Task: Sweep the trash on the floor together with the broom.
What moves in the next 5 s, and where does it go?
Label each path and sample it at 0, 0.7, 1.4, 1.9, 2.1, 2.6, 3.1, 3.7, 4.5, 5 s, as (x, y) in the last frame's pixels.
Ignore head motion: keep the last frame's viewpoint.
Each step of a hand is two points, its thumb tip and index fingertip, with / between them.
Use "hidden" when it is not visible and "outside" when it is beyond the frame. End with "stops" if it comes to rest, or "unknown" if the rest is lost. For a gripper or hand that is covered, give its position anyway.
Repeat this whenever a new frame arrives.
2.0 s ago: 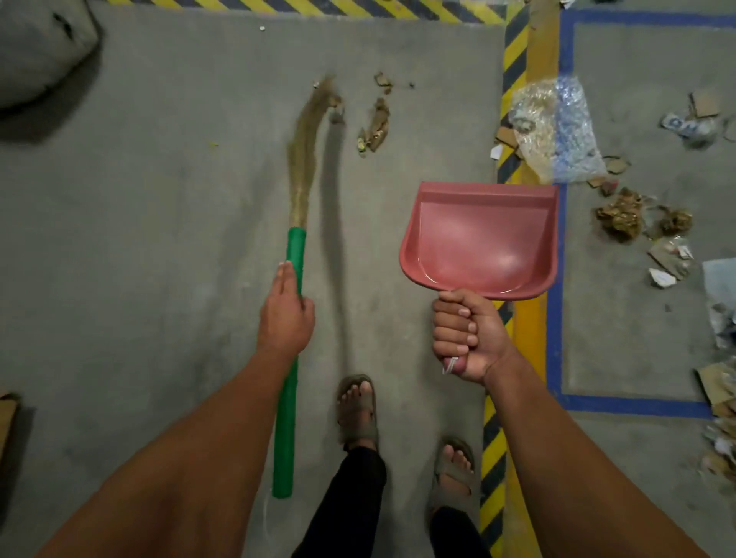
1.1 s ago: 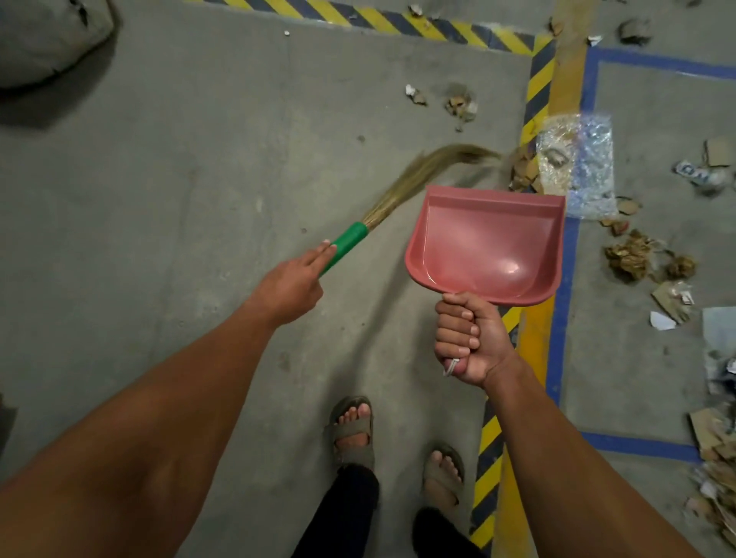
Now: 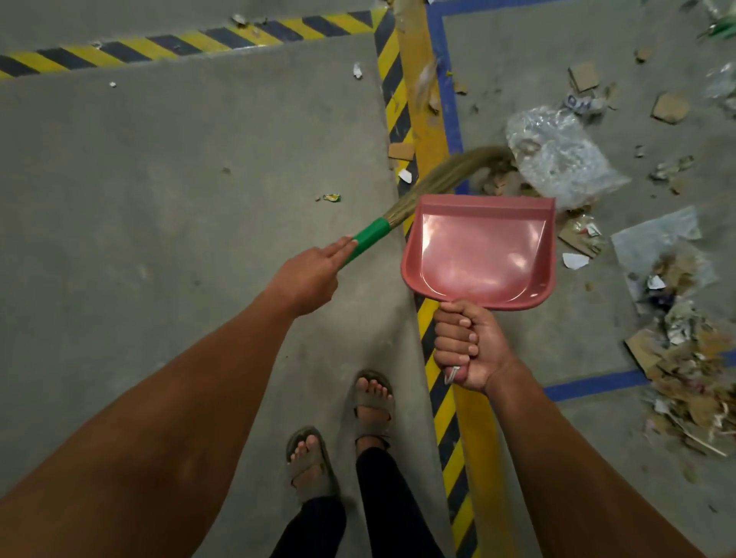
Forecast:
grass broom with green handle: (370, 235) (358, 285) (368, 290) (508, 300) (449, 287) (491, 357) (470, 312) (526, 341) (503, 369) (453, 295)
red plastic dustpan: (481, 253) (483, 270) (570, 329) (631, 376) (637, 378) (647, 411) (661, 425) (667, 410) (648, 407) (651, 386)
clear bubble wrap sheet: (561, 158) (591, 150) stops
crumpled brown paper wad: (527, 204) (527, 204) (527, 204) (654, 235) (662, 240) stops
flat translucent plastic bag: (661, 251) (661, 251) (661, 251) outside (670, 256) stops
red and yellow wrapper: hidden hidden hidden hidden hidden hidden (713, 329) (735, 336) (644, 279) (644, 279)
left hand: (328, 273)/(352, 240) (339, 326)/(342, 290) (358, 331)/(356, 295) (452, 328)/(492, 301) (409, 334)/(429, 295) (449, 385)/(475, 352) (430, 361)/(449, 319) (473, 355)/(512, 335) (460, 395)/(491, 364) (447, 341)/(442, 304)
right hand: (437, 311)/(464, 324) (438, 326)/(463, 341) (504, 367)/(531, 392) (555, 402)/(582, 432) (558, 402)/(583, 432) (567, 426)/(589, 456) (574, 437)/(598, 470) (582, 425)/(607, 459) (567, 424)/(592, 457) (571, 406)/(596, 437)

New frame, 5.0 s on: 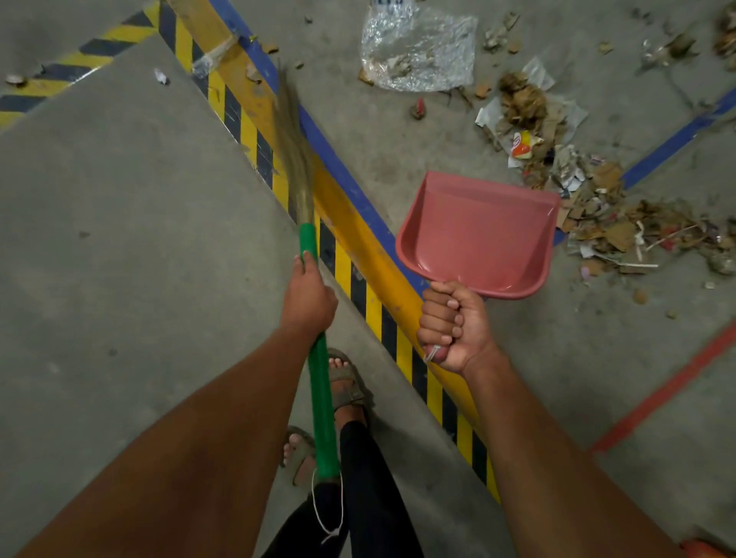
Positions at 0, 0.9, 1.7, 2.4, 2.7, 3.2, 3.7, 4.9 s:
grass broom with green handle: (308, 244) (86, 244) (178, 174) (127, 204) outside outside outside outside
red plastic dustpan: (478, 236) (295, 124) (218, 105) (103, 113) (20, 99) outside outside outside
clear bubble wrap sheet: (419, 49) (419, 49) (300, 8) (431, 52) stops
left hand: (323, 289)/(306, 257) (120, 288)/(86, 269) (159, 224)/(164, 183) (118, 247)/(117, 213) outside outside outside outside
right hand: (429, 290)/(453, 306) (275, 207)/(303, 211) (215, 182)/(236, 180) (116, 192)/(142, 189) (43, 185)/(73, 179) (2, 209)/(34, 201) outside outside

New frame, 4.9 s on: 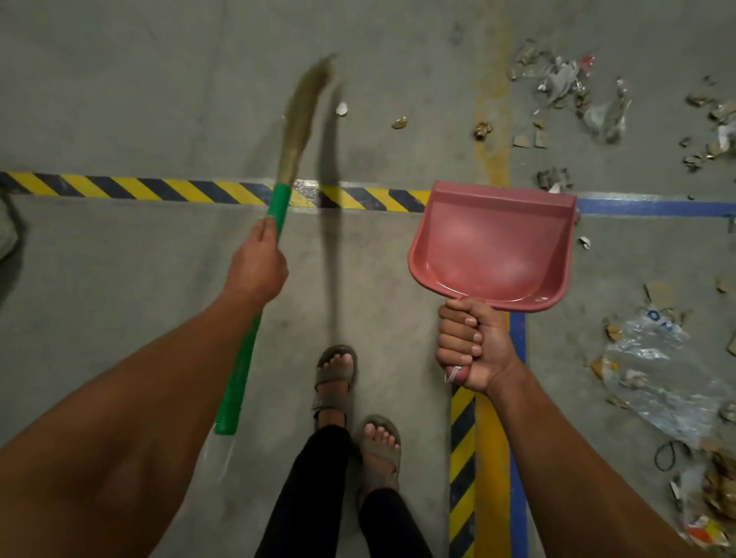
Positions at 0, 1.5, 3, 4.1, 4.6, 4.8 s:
grass broom with green handle: (278, 207) (453, 277) (519, 390) (591, 422) (562, 310) (557, 306)
red plastic dustpan: (493, 247) (572, 301) outside outside outside outside
left hand: (273, 254)/(266, 223) (409, 299)/(429, 276) (502, 423)/(498, 399) (558, 438)/(571, 416) (537, 347)/(544, 312) (536, 331)/(537, 311)
right hand: (444, 308)/(471, 324) (500, 331)/(521, 354) (684, 554)/outside outside (671, 487)/(691, 527) (643, 460)/(664, 497)

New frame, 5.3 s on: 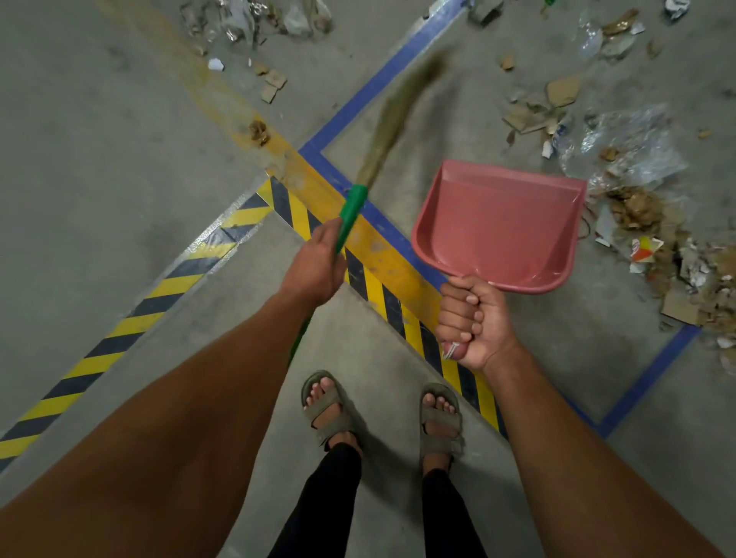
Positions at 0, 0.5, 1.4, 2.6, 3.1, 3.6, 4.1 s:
grass broom with green handle: (353, 205) (281, 234) (210, 202) (428, 156) (415, 148) (494, 172) (515, 194)
red plastic dustpan: (499, 228) (440, 220) (414, 171) (554, 157) (601, 190) (627, 193) (635, 211)
clear bubble wrap sheet: (627, 150) (627, 150) (627, 150) (627, 150) (627, 150) (667, 143) (657, 155)
white wrapper with blue letters: (560, 133) (560, 133) (560, 133) (560, 133) (560, 133) (626, 150) (626, 156)
left hand: (339, 258)/(336, 222) (285, 266)/(278, 249) (229, 228)/(218, 225) (398, 184)/(411, 161) (408, 184)/(400, 166) (455, 207)/(472, 176) (476, 215)/(499, 198)
right hand: (446, 284)/(471, 301) (398, 282)/(421, 296) (374, 240)/(399, 251) (490, 205)/(512, 221) (526, 230)/(548, 251) (547, 226)/(567, 245) (557, 238)/(576, 258)

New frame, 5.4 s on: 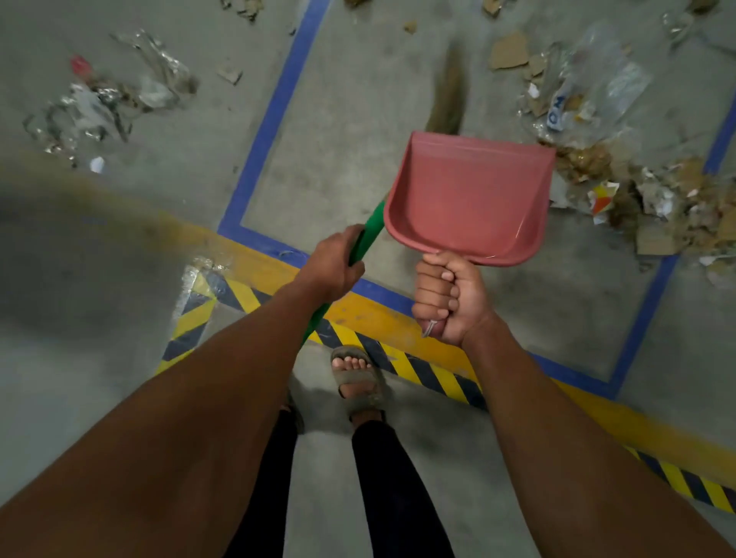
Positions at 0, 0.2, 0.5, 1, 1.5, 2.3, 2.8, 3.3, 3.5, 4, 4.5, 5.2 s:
grass broom with green handle: (371, 227) (333, 207) (278, 216) (134, 207) (153, 216) (134, 248) (85, 202) (236, 177) (255, 164) (421, 139) (408, 146) (393, 68)
red plastic dustpan: (470, 200) (425, 184) (351, 162) (256, 154) (203, 168) (157, 146) (170, 128) (322, 117) (401, 98) (546, 115) (596, 93) (622, 64)
tangle of clear plastic scraps with red bit: (90, 109) (90, 109) (90, 109) (90, 109) (199, 55) (371, 56) (371, 56) (371, 56) (371, 56) (523, 2) outside outside
left hand: (358, 264)/(358, 227) (325, 255)/(316, 213) (283, 251)/(273, 224) (164, 252)/(131, 223) (160, 254)/(147, 221) (144, 278)/(138, 261) (105, 249)/(82, 220) (235, 222)/(223, 190) (269, 209)/(250, 182) (405, 178)/(402, 141) (404, 174)/(396, 159) (387, 120)/(376, 83)
right hand: (419, 264)/(444, 278) (379, 253)/(405, 266) (320, 238)/(346, 248) (240, 240)/(265, 246) (197, 250)/(220, 255) (153, 229)/(175, 235) (150, 213)/(185, 224) (288, 197)/(313, 207) (354, 175)/(382, 191) (483, 178)/(507, 197) (526, 151)/(547, 173) (541, 135)/(573, 149)

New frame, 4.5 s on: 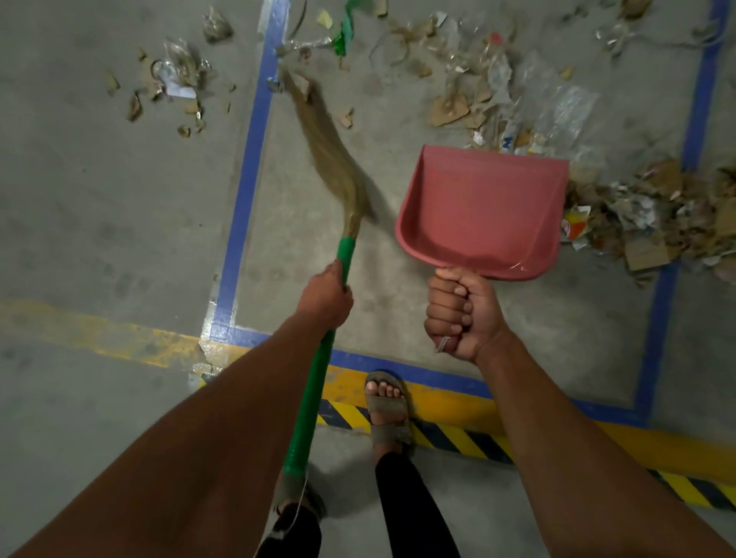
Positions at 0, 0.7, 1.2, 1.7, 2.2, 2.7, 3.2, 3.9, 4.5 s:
grass broom with green handle: (345, 255) (306, 204) (395, 203) (356, 238) (316, 173) (138, 194) (203, 158) (83, 201) (19, 162)
red plastic dustpan: (483, 213) (495, 191) (495, 202) (479, 201) (431, 162) (305, 117) (250, 111) (192, 112) (105, 48)
clear bubble wrap sheet: (550, 109) (550, 109) (547, 92) (582, 117) stops
green plastic strip: (345, 29) (345, 29) (345, 29) (345, 29) (345, 29) (345, 29) (374, 15) outside outside
tangle of clear plastic scraps with red bit: (489, 67) (489, 67) (489, 67) (489, 67) (497, 31) (494, 46) stops
left hand: (345, 284)/(338, 267) (311, 252)/(294, 219) (372, 240)/(382, 209) (343, 271)/(345, 247) (299, 224)/(300, 184) (155, 228)/(145, 217) (188, 202)/(191, 169) (87, 224)/(90, 217) (36, 201)/(19, 179)
right hand: (432, 276)/(459, 291) (440, 262)/(468, 278) (436, 265)/(460, 282) (416, 260)/(437, 281) (374, 234)/(394, 252) (265, 196)/(291, 210) (225, 194)/(237, 203) (176, 195)/(196, 203) (99, 143)/(130, 152)

